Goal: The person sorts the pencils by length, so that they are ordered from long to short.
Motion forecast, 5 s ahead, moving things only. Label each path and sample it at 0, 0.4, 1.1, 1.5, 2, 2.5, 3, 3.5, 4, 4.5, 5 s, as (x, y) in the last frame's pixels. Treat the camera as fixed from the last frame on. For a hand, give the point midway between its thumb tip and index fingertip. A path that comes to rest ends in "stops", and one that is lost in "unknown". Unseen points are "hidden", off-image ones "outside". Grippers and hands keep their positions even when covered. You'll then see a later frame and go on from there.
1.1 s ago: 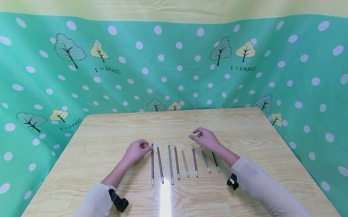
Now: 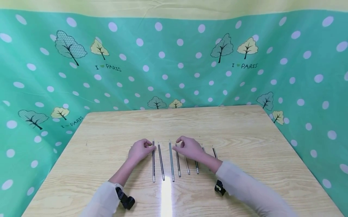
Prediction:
long black striped pencil: (154, 161) (154, 161) (154, 161) (154, 161) (154, 161) (154, 161) (151, 160) (144, 158) (143, 157) (142, 154) (142, 152)
left hand: (150, 147) (151, 147) (151, 147) (150, 148) (151, 148) (151, 148) (150, 148) (147, 147) (145, 144) (143, 140) (142, 137)
right hand: (173, 146) (168, 149) (167, 150) (167, 150) (167, 152) (167, 154) (168, 155) (169, 155) (169, 155) (168, 150) (169, 149)

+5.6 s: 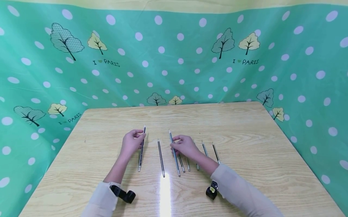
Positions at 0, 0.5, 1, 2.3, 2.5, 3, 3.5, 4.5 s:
long black striped pencil: (142, 148) (144, 147) (148, 146) (163, 141) stops
long light blue pencil: (175, 153) (174, 151) (174, 148) (177, 143) stops
left hand: (141, 134) (142, 132) (145, 130) (159, 126) stops
right hand: (169, 144) (169, 141) (169, 138) (172, 132) stops

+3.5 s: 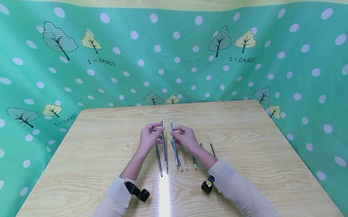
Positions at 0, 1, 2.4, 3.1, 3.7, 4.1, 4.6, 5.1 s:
long black striped pencil: (163, 140) (162, 139) (157, 121) (157, 124) (158, 126) (159, 127) (158, 126) (156, 126)
long light blue pencil: (175, 142) (175, 143) (177, 142) (179, 141) (180, 141) (180, 141) (183, 141) (184, 141)
left hand: (160, 127) (159, 125) (152, 108) (153, 112) stops
right hand: (169, 132) (169, 132) (172, 129) (174, 130) (175, 130) (176, 130) (178, 130) (179, 130)

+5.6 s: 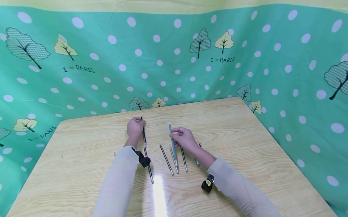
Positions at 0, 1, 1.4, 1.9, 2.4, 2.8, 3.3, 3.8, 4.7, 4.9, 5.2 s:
long light blue pencil: (173, 144) (173, 142) (172, 140) (167, 134) (162, 131) (160, 130) (160, 129) (159, 128) (153, 127) stops
left hand: (139, 120) (140, 123) (140, 125) stops
right hand: (168, 134) (168, 132) (167, 129) (162, 125) (157, 121) (156, 121) (156, 120) (154, 119) (148, 118) stops

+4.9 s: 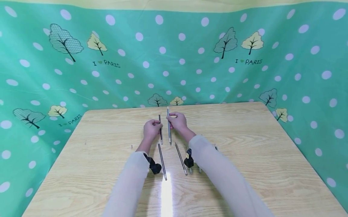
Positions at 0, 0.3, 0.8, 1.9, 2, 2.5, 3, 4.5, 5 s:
right hand: (165, 116) (166, 116) (166, 117) (166, 120) (166, 120) (166, 120) (166, 120) (170, 121) (172, 121)

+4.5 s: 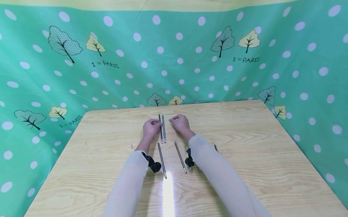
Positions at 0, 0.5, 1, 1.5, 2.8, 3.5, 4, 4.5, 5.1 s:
black striped pencil: (162, 160) (162, 160) (162, 160) (162, 160) (162, 160) (162, 160) (162, 160) (160, 160) (155, 159)
left hand: (158, 122) (156, 123) (153, 125) (152, 129) (156, 149) (158, 151) (158, 150) (157, 150) (155, 149)
right hand: (169, 120) (171, 120) (174, 121) (177, 123) (179, 141) (177, 147) (175, 149) stops

